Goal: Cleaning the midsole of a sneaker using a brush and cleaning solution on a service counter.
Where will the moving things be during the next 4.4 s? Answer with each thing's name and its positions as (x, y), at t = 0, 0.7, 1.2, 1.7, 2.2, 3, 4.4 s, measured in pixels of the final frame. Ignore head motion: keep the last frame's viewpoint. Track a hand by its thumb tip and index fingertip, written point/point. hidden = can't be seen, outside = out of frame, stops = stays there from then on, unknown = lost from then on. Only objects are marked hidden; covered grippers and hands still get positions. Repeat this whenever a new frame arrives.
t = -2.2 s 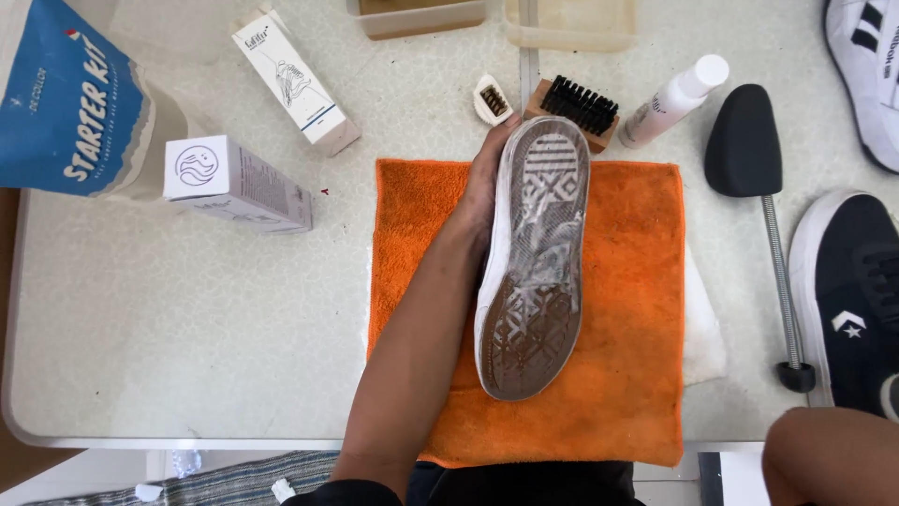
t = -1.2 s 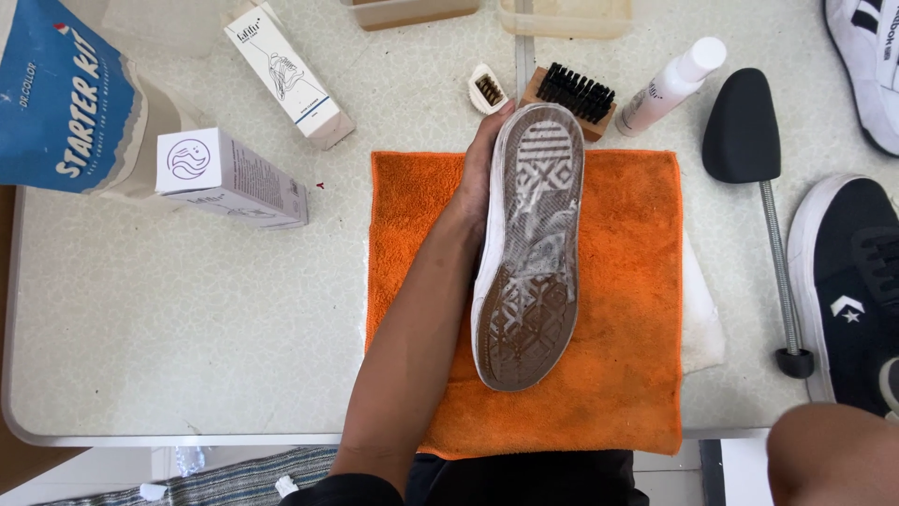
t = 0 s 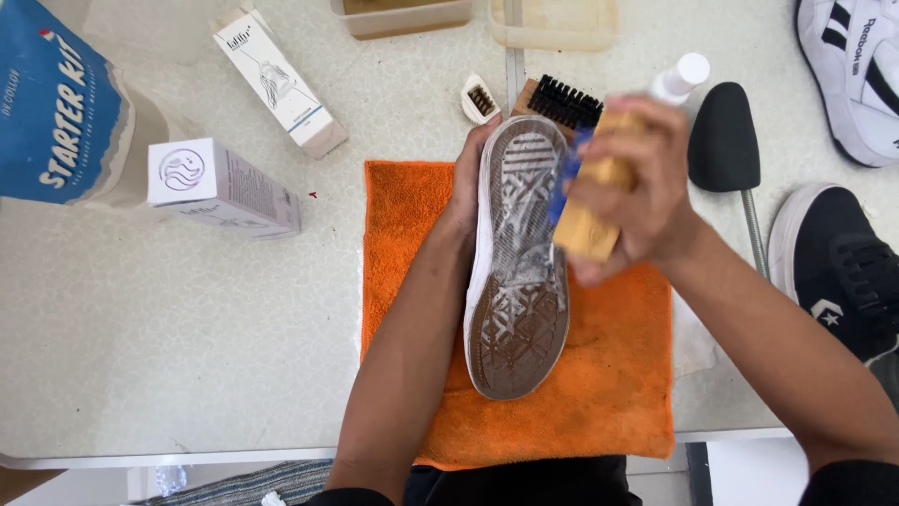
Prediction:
sneaker with brown sole and white midsole: (520, 257) (521, 264) (520, 276) (524, 270) (523, 261) stops
wooden brush with blue bristles: (597, 187) (562, 125) (522, 185) (528, 171) (564, 127) (582, 114) (559, 140)
left hand: (506, 120)/(546, 134) (499, 120)/(546, 132) (501, 119)/(535, 129) (501, 122)/(541, 127) (507, 116)/(548, 97) (506, 123)/(542, 116) (507, 119)/(544, 120)
right hand: (554, 241)/(556, 206) (508, 190)/(522, 120) (492, 231)/(493, 163) (492, 220)/(502, 141) (525, 194)/(559, 105) (522, 183)/(575, 91) (523, 205)/(557, 108)

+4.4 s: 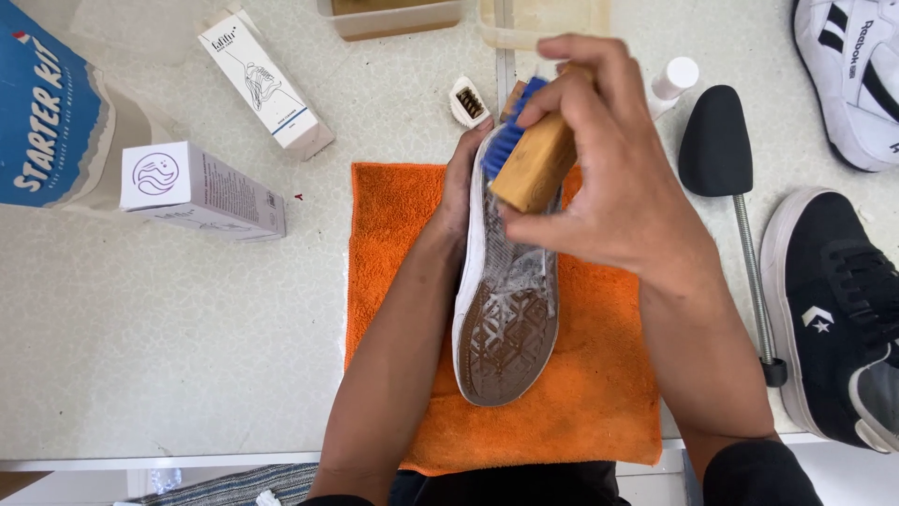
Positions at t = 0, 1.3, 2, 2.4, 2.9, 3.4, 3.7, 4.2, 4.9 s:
sneaker with brown sole and white midsole: (508, 266) (507, 266) (507, 265) (508, 264) (505, 264) (501, 285) (503, 305) (511, 264) (510, 263)
wooden brush with blue bristles: (538, 143) (564, 123) (549, 142) (557, 164) (548, 136) (509, 177) (502, 202) (552, 126) (532, 127)
left hand: (491, 119)/(529, 120) (492, 116)/(531, 96) (495, 113)/(534, 92) (488, 119)/(532, 136) (481, 122)/(522, 128) (486, 125)/(532, 141) (481, 124)/(526, 156) (477, 126)/(522, 131) (440, 159)/(478, 162)
right hand: (502, 209)/(534, 110) (512, 193)/(578, 70) (515, 203)/(568, 81) (532, 241)/(547, 139) (502, 226)/(515, 114) (483, 248)/(484, 153) (482, 273)/(470, 195) (487, 190)/(517, 116) (480, 186)/(496, 115)

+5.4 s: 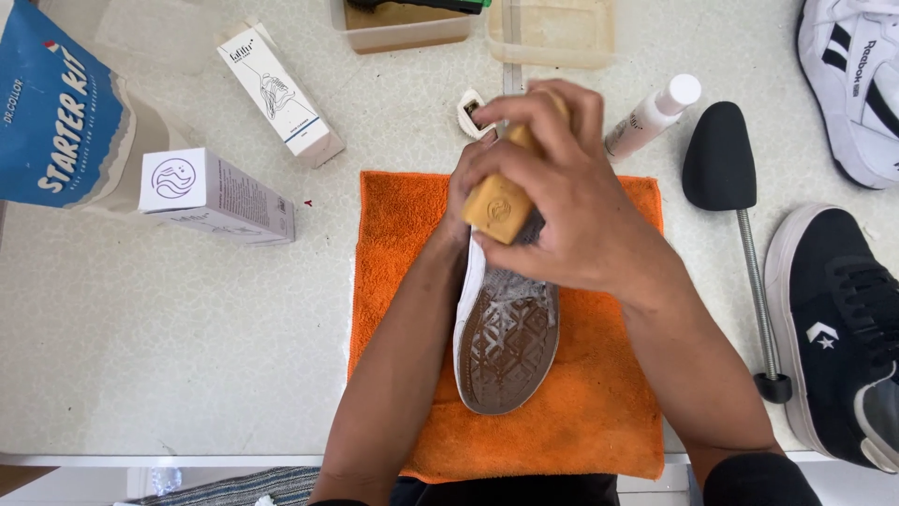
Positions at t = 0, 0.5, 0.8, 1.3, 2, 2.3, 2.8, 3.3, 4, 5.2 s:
wooden brush with blue bristles: (514, 171) (527, 165) (522, 185) (521, 169) (519, 193) (514, 175) (533, 153) (507, 191) (523, 190) (524, 153)
left hand: (472, 146)/(521, 154) (477, 140)/(527, 150) (483, 136)/(526, 144) (493, 129)/(540, 145) (486, 137)/(527, 139) (494, 135)/(543, 129) (485, 142)/(522, 157) (488, 136)/(527, 145) unknown
right hand: (479, 227)/(477, 176) (483, 212)/(499, 154) (483, 239)/(484, 183) (480, 229)/(487, 166) (497, 253)/(485, 198) (486, 234)/(480, 182) (485, 202)/(499, 149) (475, 251)/(477, 186) (492, 256)/(487, 191) (461, 213)/(483, 150)

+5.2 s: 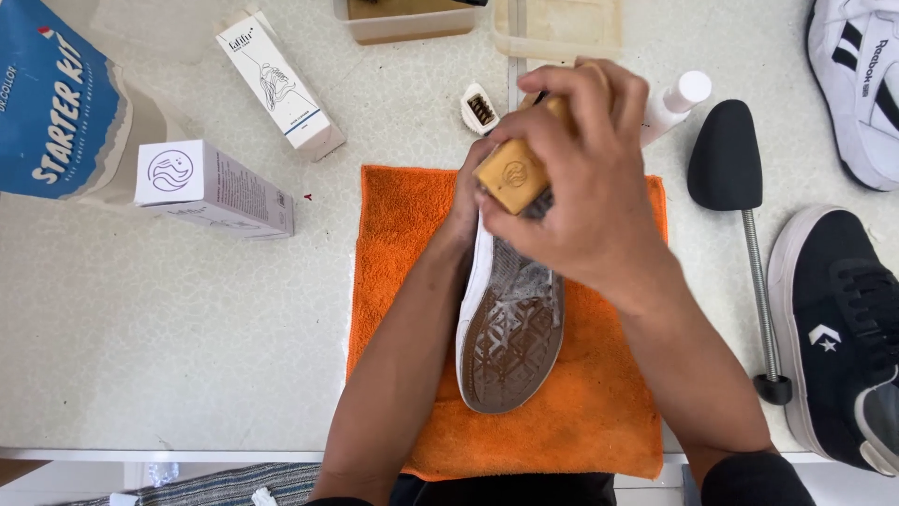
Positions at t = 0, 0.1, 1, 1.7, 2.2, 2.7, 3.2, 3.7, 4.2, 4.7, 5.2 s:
wooden brush with blue bristles: (532, 149) (497, 196) (570, 135) (550, 141) (511, 187) (545, 141) (523, 199) (545, 138) (512, 191) (552, 130) (541, 164)
right hand: (466, 208)/(491, 144) (455, 250)/(463, 191) (502, 196)/(528, 131) (481, 211)/(503, 139) (480, 252)/(474, 165) (501, 208)/(516, 129) (502, 253)/(493, 182) (495, 204)/(512, 123) (491, 244)/(487, 172) (493, 197)/(514, 115) (507, 221)/(502, 146)

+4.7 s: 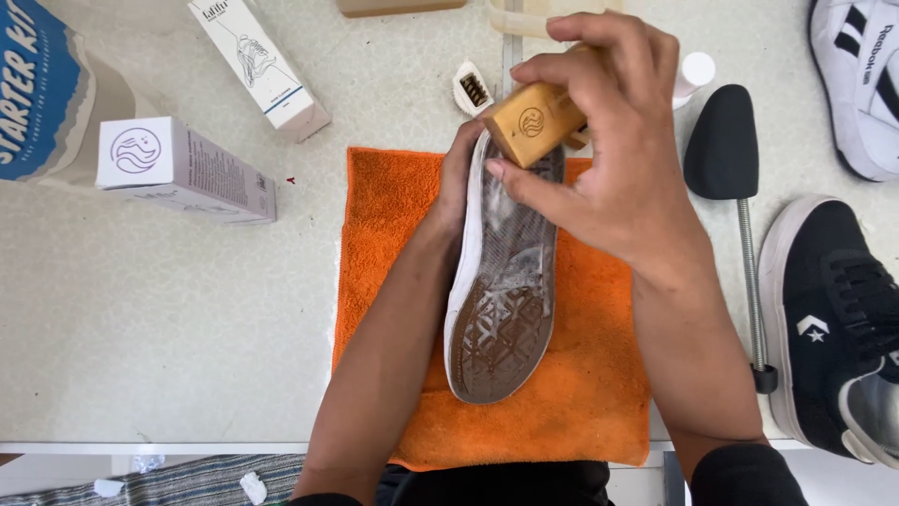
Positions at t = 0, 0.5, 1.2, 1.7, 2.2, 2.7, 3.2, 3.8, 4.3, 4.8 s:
wooden brush with blue bristles: (549, 111) (538, 147) (530, 131) (539, 148) (511, 155) (529, 106) (552, 130) (564, 110) (553, 142) (545, 152)
left hand: (472, 121)/(508, 118) (483, 116)/(525, 104) (474, 136)/(496, 122) (482, 114)/(529, 94) (475, 116)/(507, 118) (464, 125)/(499, 123) (474, 110)/(521, 122) (473, 110)/(519, 126) (469, 111)/(531, 114) (481, 106)/(535, 83)
right hand: (486, 182)/(510, 94) (501, 207)/(496, 127) (486, 217)/(487, 123) (505, 236)/(500, 135) (486, 234)/(477, 133) (472, 206)/(487, 81) (510, 214)/(508, 108) (515, 199)/(525, 102) (505, 176)/(562, 106) (501, 177)/(555, 115)

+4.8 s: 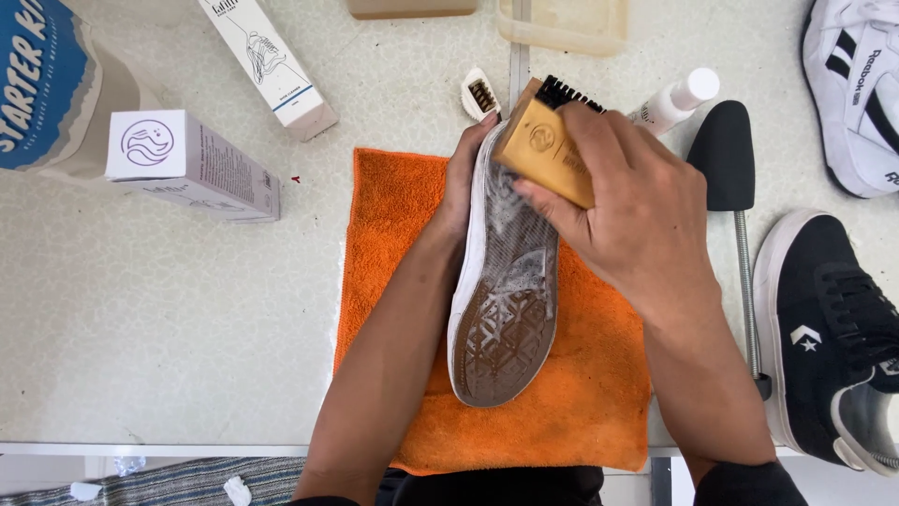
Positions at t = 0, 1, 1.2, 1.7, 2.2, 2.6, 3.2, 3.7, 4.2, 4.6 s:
wooden brush with blue bristles: (562, 157) (586, 162) (571, 172) (597, 145) (624, 137) (607, 144) (602, 146) (602, 178) (617, 152) (620, 178)
left hand: (494, 110)/(546, 90) (498, 110)/(546, 87) (492, 114)/(546, 134) (492, 119)/(540, 124) (496, 116)/(542, 129) (495, 113)/(538, 129) stops
right hand: (518, 180)/(573, 121) (538, 188)/(588, 121) (534, 206)/(568, 124) (546, 190)/(588, 113) (567, 170)/(616, 104) (565, 186)/(602, 106) (562, 194)/(586, 108) (571, 210)/(586, 130) (582, 183)/(600, 101) (593, 207)/(595, 130)

